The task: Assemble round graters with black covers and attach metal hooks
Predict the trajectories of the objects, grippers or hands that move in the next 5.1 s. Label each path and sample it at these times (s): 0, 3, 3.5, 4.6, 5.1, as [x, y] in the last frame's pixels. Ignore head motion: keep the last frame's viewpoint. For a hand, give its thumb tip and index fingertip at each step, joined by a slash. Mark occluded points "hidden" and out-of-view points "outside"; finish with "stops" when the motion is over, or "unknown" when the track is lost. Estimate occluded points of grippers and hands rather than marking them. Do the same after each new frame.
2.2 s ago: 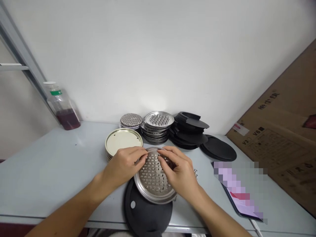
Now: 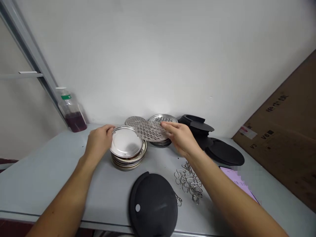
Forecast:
perforated metal grater disc: [151, 131] [131, 120] stops
black round cover: [153, 205] [171, 170] [163, 181] [157, 204] [154, 198]
small metal hook: [179, 201] hidden [177, 158] [170, 173] [165, 165]
right hand: [161, 123]/[159, 123] [176, 154]/[172, 151] [178, 156]/[173, 149] [174, 170]/[168, 173] [170, 170]/[164, 166]

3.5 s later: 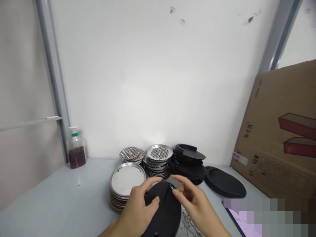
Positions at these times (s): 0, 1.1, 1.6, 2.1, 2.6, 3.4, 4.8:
black round cover: [160, 211] outside outside outside outside outside outside
small metal hook: [172, 188] [168, 206] [164, 197] [163, 196] [162, 197] [162, 202] [164, 196]
left hand: [157, 198]/[163, 181] [161, 201]/[166, 210] [158, 195]/[161, 204] [158, 195]/[160, 204] [157, 196]/[159, 208] [159, 200]/[157, 216] [167, 203]/[166, 209]
right hand: [175, 186]/[171, 180] [174, 205]/[169, 210] [170, 205]/[164, 201] [169, 202]/[163, 197] [170, 205]/[162, 197] [164, 201]/[161, 202] [163, 194]/[161, 194]

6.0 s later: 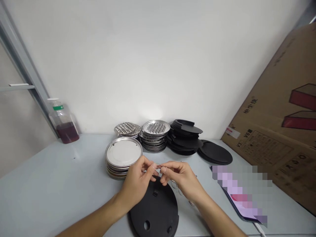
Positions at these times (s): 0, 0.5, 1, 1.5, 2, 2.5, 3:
small metal hook: [158, 169] [157, 168] [160, 165] [159, 164] [172, 174] [166, 178] hidden
left hand: [157, 164]/[154, 170] [156, 165]/[155, 162] [158, 167]/[158, 166] [159, 166]/[158, 167] [160, 172]/[161, 175] [167, 179]/[166, 186] [157, 236]/[180, 206]
right hand: [161, 168]/[158, 172] [161, 170]/[154, 166] [165, 170]/[158, 162] [163, 166]/[157, 163] [176, 173]/[172, 176] [169, 176]/[169, 179] [176, 169]/[171, 168]

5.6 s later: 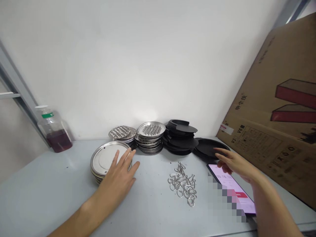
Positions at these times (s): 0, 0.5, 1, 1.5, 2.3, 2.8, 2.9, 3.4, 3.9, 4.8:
silver round metal tray: [110, 158] [110, 158] [110, 158] [111, 160] [109, 156] [152, 200] stops
left hand: [131, 175]/[139, 165] [162, 209]/[164, 182] [150, 196]/[149, 174] [102, 146]/[101, 143] [96, 142]/[99, 142] [143, 172]/[146, 177] [142, 172]/[145, 176] [146, 174]/[149, 174] [145, 174]/[148, 174] [146, 171]/[148, 176]
right hand: [214, 153]/[213, 150] [220, 146]/[222, 151] unknown

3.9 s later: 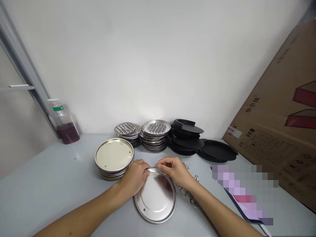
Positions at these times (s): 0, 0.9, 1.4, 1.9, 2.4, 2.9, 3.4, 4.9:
silver round metal tray: [155, 195] [155, 196] [154, 193] [155, 189] [151, 187] [151, 189] stops
left hand: [148, 171]/[151, 171] [150, 168]/[152, 173] [138, 223]/[150, 166] [144, 219]/[148, 167] [141, 220]/[145, 166] [141, 220]/[147, 167] [140, 223]/[146, 167] [141, 226]/[148, 171]
right hand: [158, 165]/[156, 169] [155, 167]/[155, 171] [170, 223]/[156, 166] [168, 216]/[158, 165] unknown

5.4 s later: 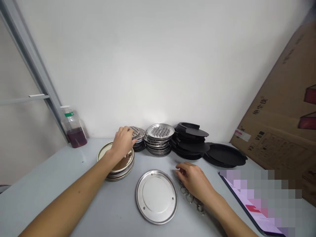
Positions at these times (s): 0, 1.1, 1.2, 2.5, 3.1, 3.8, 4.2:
perforated metal grater disc: [134, 132] [155, 157] [160, 169] [162, 193] [158, 193] stops
left hand: [136, 139]/[135, 134] [154, 164]/[153, 163] [159, 176]/[158, 175] [139, 229]/[153, 170] [142, 227]/[155, 172] [142, 228]/[157, 178] [142, 226]/[155, 171]
right hand: [178, 170]/[176, 170] [177, 161]/[173, 162] [178, 159]/[173, 160] [176, 210]/[164, 179] [169, 215]/[161, 179] [175, 175]/[169, 171] [167, 180]/[163, 181]

